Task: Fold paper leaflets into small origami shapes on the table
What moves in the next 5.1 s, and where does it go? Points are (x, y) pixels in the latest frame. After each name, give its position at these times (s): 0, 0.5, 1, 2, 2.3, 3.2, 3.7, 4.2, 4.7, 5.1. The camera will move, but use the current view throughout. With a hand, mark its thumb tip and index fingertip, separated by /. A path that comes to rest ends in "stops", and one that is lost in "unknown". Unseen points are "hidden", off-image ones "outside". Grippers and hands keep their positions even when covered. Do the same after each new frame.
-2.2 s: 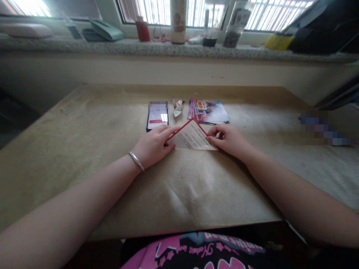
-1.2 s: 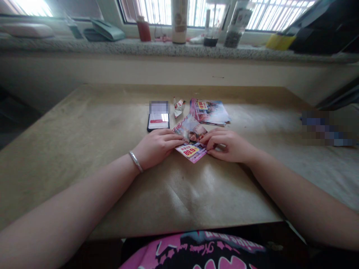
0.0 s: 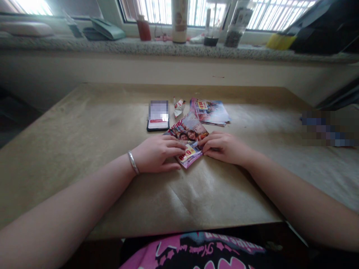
colorful folded paper leaflet: (188, 139) (187, 137) (187, 134) stops
left hand: (181, 166)/(187, 156) (183, 167)/(186, 157) (180, 145)/(178, 150) (177, 141)/(173, 143) (176, 140)/(172, 143) (180, 151)/(177, 146) (180, 150)/(176, 146) (181, 149)/(176, 146) (181, 151)/(182, 143) (183, 152)/(183, 142)
right hand: (205, 153)/(204, 156) (202, 152)/(200, 154) (202, 149)/(198, 148) (200, 146)/(196, 147) stops

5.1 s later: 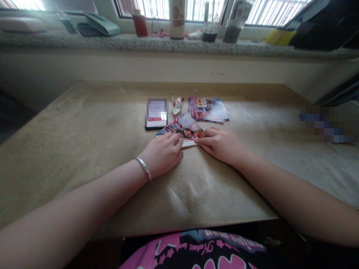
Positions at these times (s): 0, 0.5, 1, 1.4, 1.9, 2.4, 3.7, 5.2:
right hand: (199, 144)/(194, 144) (205, 142)/(202, 143) (205, 144)/(198, 145) (204, 146)/(197, 147) (209, 145)/(202, 148) (210, 144)/(203, 146) (221, 144)/(216, 147) (202, 149)/(192, 149)

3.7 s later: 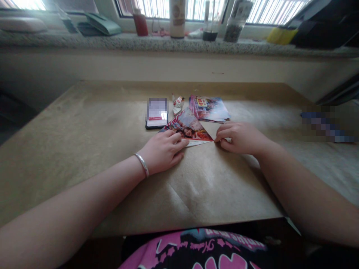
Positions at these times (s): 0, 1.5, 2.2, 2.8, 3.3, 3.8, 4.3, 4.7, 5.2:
left hand: (184, 154)/(189, 143) (186, 153)/(190, 143) (185, 160)/(192, 145) (183, 158)/(190, 146) (178, 154)/(187, 149) (169, 154)/(181, 152) (163, 151)/(174, 155) (160, 152)/(172, 155) (159, 151)/(171, 156)
right hand: (223, 141)/(218, 145) (203, 147)/(193, 146) (204, 147)/(192, 147) (203, 146)/(192, 146) (204, 146)/(193, 148) (205, 146)/(193, 148) (205, 146)/(194, 148) (207, 145)/(197, 148) (219, 142)/(212, 146)

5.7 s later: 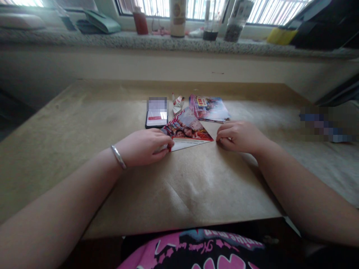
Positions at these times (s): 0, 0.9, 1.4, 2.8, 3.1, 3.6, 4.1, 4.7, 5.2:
colorful folded paper leaflet: (186, 131) (194, 135) (198, 140) (198, 140) (194, 141) (196, 132) (194, 133) (192, 130) (201, 132)
left hand: (166, 150)/(171, 149) (179, 150)/(184, 151) (179, 153)/(181, 154) (185, 161)/(194, 153) (184, 158)/(184, 156) (183, 154)/(190, 145) (179, 147)/(188, 143) (177, 143)/(186, 140) (180, 150)/(193, 144)
right hand: (222, 139)/(218, 144) (210, 133)/(201, 130) (210, 133)/(201, 126) (215, 130)/(215, 125) (209, 138)/(210, 132) (214, 132)/(214, 126) (208, 138)/(204, 138) (203, 144)/(196, 139) (209, 145)/(200, 144)

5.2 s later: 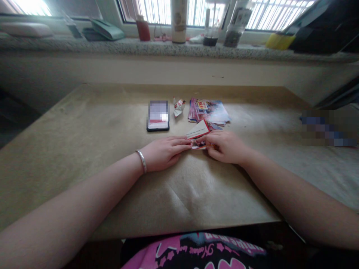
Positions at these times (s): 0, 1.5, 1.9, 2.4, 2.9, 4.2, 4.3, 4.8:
left hand: (180, 154)/(194, 148) (181, 156)/(191, 148) (181, 156)/(192, 147) (182, 153)/(191, 149) (181, 152)/(188, 149) (180, 151)/(186, 149) (179, 151)/(186, 149) (177, 151)/(182, 149)
right hand: (209, 148)/(200, 148) (211, 137)/(214, 138) (199, 144)/(200, 145) stops

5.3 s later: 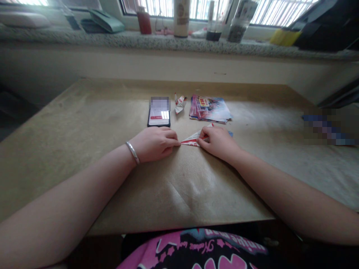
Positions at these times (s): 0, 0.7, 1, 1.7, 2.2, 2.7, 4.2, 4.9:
colorful folded paper leaflet: (199, 137) (199, 137) (195, 136) (196, 137) (198, 136) (201, 137) (195, 129) (193, 128)
left hand: (173, 146)/(181, 146) (179, 150)/(186, 145) (181, 150)/(184, 148) (181, 150)/(186, 149) (182, 149)/(190, 148) (181, 149)/(189, 149) (179, 145)/(188, 142) (177, 146)/(187, 143)
right hand: (199, 139)/(202, 141) (198, 139)/(201, 141) (193, 140)/(196, 141) (198, 139)/(199, 140) (205, 135)/(203, 128) (205, 123)/(202, 118) (202, 130)/(202, 126) (193, 141)/(189, 143)

